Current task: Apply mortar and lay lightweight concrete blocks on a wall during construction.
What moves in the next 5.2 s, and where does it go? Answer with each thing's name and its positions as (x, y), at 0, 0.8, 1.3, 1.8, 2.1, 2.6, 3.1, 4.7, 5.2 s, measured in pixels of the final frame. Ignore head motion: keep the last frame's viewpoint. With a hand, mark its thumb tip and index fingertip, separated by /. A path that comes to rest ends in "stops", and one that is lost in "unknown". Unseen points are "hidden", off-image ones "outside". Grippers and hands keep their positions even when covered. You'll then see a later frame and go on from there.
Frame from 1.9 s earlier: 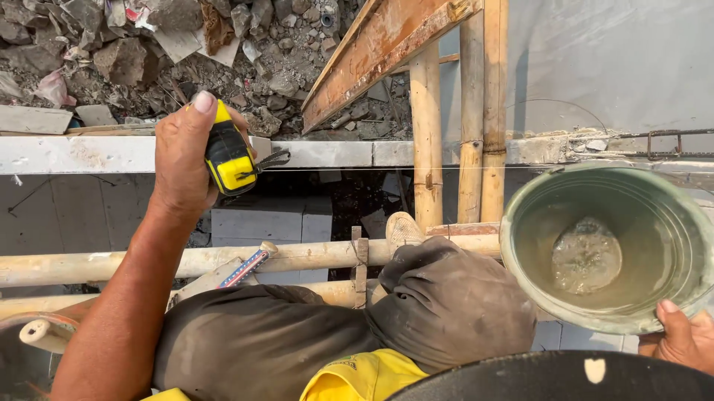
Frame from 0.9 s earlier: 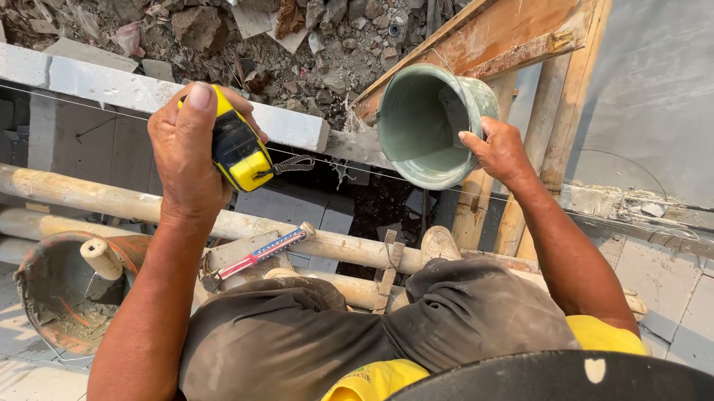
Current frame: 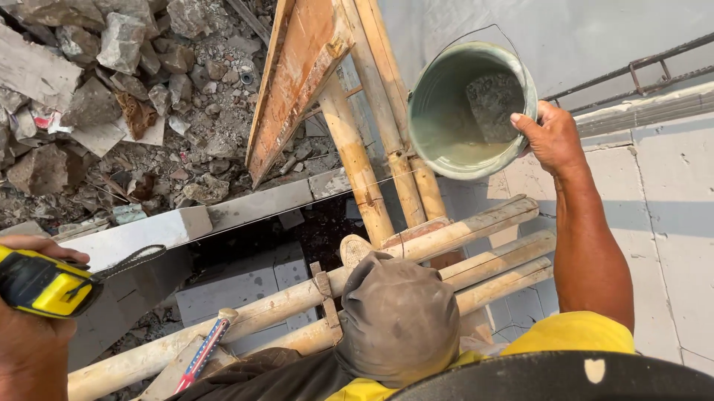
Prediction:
yellow and black tape measure: (47, 284) (43, 281) (46, 280) (83, 251) (105, 234) (88, 249) (41, 255) outside outside
green plastic bucket: (472, 111) (508, 74) (442, 96) (594, 223) (586, 232) (607, 231) (578, 199) hidden hidden
left hand: (1, 264)/(46, 266) (72, 289)/(48, 258) (76, 278)/(46, 256) (106, 243)/(85, 225) (124, 233)/(104, 214) (112, 248)/(92, 228) outside/(17, 227) outside outside
right hand: (512, 117)/(514, 118) (544, 88)/(549, 98) (502, 109)/(492, 111) (666, 272)/(647, 256) (622, 227)/(617, 238) (638, 240)/(628, 244) (662, 211)/(652, 217) unknown

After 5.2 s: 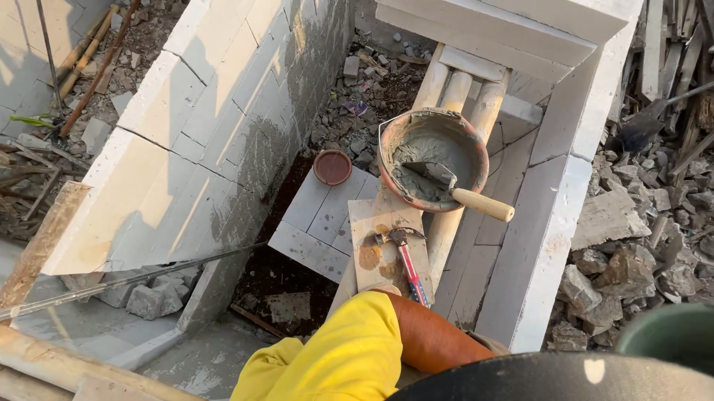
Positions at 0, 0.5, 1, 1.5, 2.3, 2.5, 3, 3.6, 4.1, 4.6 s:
yellow and black tape measure: (610, 394) (606, 366) (603, 341) outside outside outside outside outside outside outside

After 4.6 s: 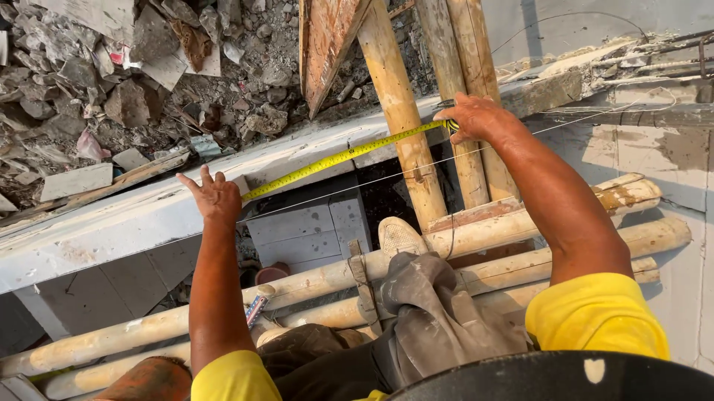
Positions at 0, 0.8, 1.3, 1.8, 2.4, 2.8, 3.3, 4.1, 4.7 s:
yellow and black tape measure: (452, 123) (450, 130) (450, 129) (451, 130) (491, 171) (422, 233) (396, 153) (409, 160) (439, 144)
left hand: (227, 199)/(227, 202) (229, 200)/(227, 207) (229, 201)/(227, 206) (229, 203)/(227, 205) (183, 123)/(181, 113) (374, 151)/(324, 92) (405, 126)/(399, 133) (432, 142)/(420, 143) (459, 137)/(446, 136)
right hand: (456, 146)/(436, 122) (452, 150)/(433, 126) (453, 151)/(434, 124) (455, 152)/(435, 125) (479, 193)/(467, 146) (435, 234)/(420, 199) (418, 137)/(410, 134) (516, 218)/(528, 207) (515, 206)/(530, 197)

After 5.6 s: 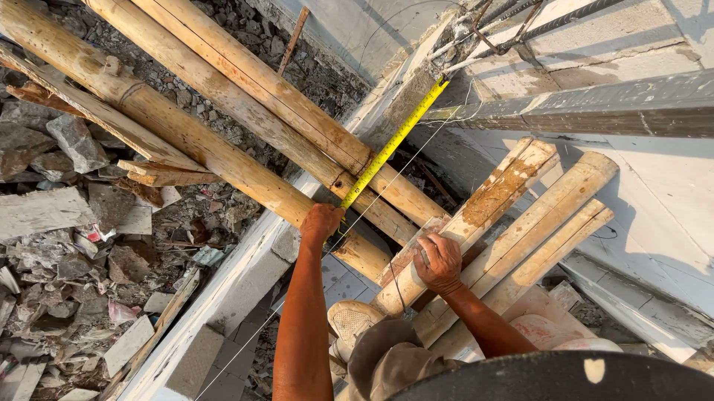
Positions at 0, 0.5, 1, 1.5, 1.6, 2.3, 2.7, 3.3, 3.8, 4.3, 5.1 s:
yellow and black tape measure: (332, 226) (334, 227) (334, 227) (335, 228) (335, 227) (336, 224) (258, 263) (269, 352) (282, 257) (275, 271) (335, 215)
left hand: (344, 210)/(339, 213) (342, 210)/(338, 213) (343, 210)/(338, 213) (342, 211)/(337, 211) (342, 211)/(337, 211) (337, 208)/(330, 207) (232, 256)/(245, 251) (252, 338)/(251, 323) (298, 326)/(293, 303) (202, 364)/(189, 349) (214, 348)/(216, 333)
right hand: (417, 248)/(421, 236) (417, 249)/(420, 236) (417, 249)/(420, 237) (417, 252)/(421, 241) (418, 253)/(422, 242) (416, 252)/(420, 239) (410, 253)/(416, 243) (259, 392)/(241, 321) (286, 269)/(266, 252) (295, 266)/(278, 253) (351, 220)/(333, 205)

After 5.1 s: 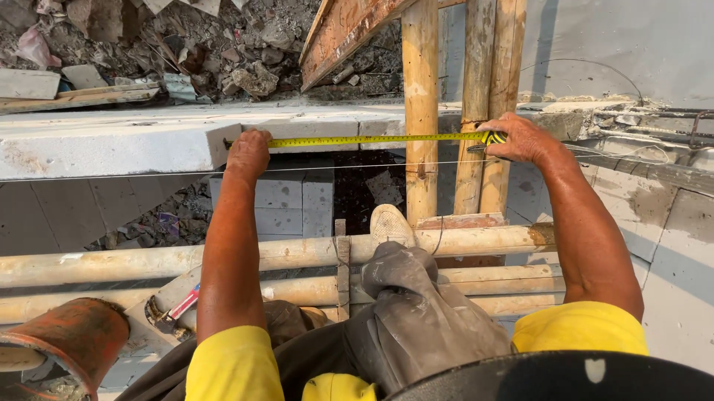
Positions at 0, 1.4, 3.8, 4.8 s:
yellow and black tape measure: (494, 138) (427, 180) hidden hidden
orange mortar bucket: (61, 351) (61, 351) (61, 351) (31, 315)
wooden-handled trowel: (22, 361) (22, 361) (22, 361) outside
left hand: (259, 147)/(270, 137) (336, 197)/(353, 155) outside outside/(2, 374)
right hand: (489, 154)/(480, 132) (406, 205)/(441, 131) (293, 171)/(269, 148) (13, 334)/outside

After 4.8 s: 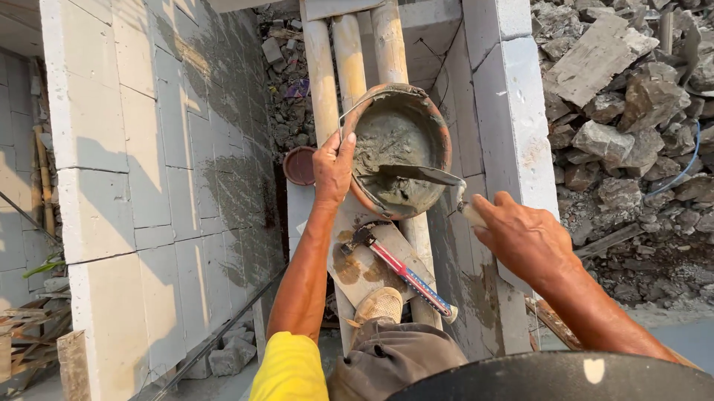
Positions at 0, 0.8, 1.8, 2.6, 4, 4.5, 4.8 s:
orange mortar bucket: (395, 150) (375, 158) (383, 170) (390, 162) (401, 160) (388, 139) (386, 134)
wooden-handled trowel: (444, 187) (421, 202) (429, 149) (413, 178) (435, 169) (434, 185) (442, 205)
left hand: (354, 138)/(354, 140) (332, 162)/(332, 149) (341, 165)/(342, 153) (337, 155)/(342, 147) (355, 149)/(356, 139) (338, 109)/(348, 112) (359, 76)/(356, 99)
right hand: (473, 228)/(479, 205) (446, 241)/(454, 221) (466, 199)/(450, 180) (431, 217)/(429, 196) (459, 214)/(452, 200) (460, 240)/(466, 212) (461, 256)/(462, 230)

